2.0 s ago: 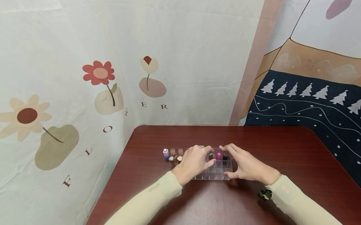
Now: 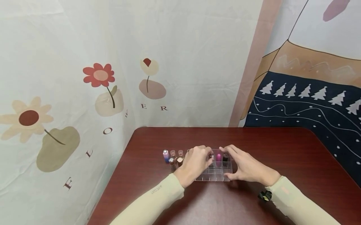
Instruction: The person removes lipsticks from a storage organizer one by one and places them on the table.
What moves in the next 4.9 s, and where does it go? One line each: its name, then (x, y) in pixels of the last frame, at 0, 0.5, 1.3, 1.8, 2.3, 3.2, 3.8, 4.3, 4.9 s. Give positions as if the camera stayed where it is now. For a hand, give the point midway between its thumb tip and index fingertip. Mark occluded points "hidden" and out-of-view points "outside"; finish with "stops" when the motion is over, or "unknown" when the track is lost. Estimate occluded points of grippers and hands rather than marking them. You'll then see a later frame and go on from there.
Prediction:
brown lipstick with silver top: (211, 157) (211, 156) (211, 154) (211, 154) (209, 151) (202, 149) (195, 148) (190, 147) (183, 147)
left hand: (208, 157) (208, 156) (208, 154) (208, 153) (205, 151) (198, 149) (191, 148) (185, 146) (177, 146)

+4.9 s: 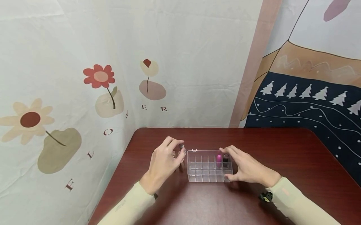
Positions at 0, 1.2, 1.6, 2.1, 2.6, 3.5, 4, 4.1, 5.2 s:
brown lipstick with silver top: (183, 148) (166, 150) (163, 152) (163, 155) (163, 158) (164, 161) stops
left hand: (177, 147) (160, 150) (158, 151) (157, 154) (158, 158) (159, 161) (159, 160) (159, 160) (165, 154)

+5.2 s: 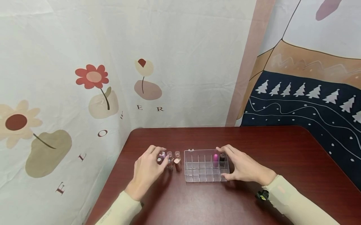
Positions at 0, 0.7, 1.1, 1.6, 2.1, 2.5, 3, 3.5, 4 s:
left hand: (161, 155) (184, 152) (197, 153) (206, 155) (211, 158) (213, 159) (211, 159) (212, 158) (212, 157)

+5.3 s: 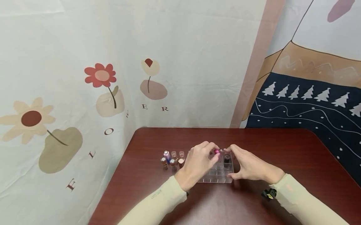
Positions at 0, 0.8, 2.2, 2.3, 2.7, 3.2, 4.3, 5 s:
magenta lipstick: (217, 152) (207, 149) (176, 140) (174, 139) (166, 140) (159, 145) (160, 153) (160, 153)
left hand: (214, 153) (203, 149) (170, 138) (168, 137) (159, 138) (153, 142) (155, 152) (156, 153)

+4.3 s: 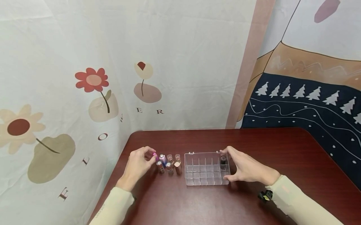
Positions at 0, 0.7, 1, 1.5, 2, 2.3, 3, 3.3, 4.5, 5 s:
left hand: (150, 155) (151, 157) (151, 156) (154, 151) (173, 150) (187, 152) (211, 159) (215, 161) (218, 162) (219, 160)

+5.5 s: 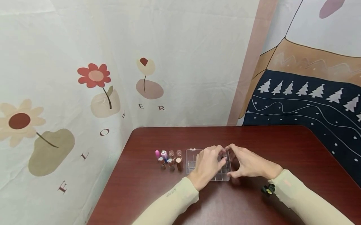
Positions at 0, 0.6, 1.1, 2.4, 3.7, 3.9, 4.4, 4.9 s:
black lipstick with clear cap: (225, 156) (224, 154) (222, 151) (192, 145) (163, 143) (160, 144) (154, 149) (153, 152)
left hand: (220, 156) (220, 153) (217, 150) (185, 144) (155, 140) (152, 142) (147, 146) (145, 149)

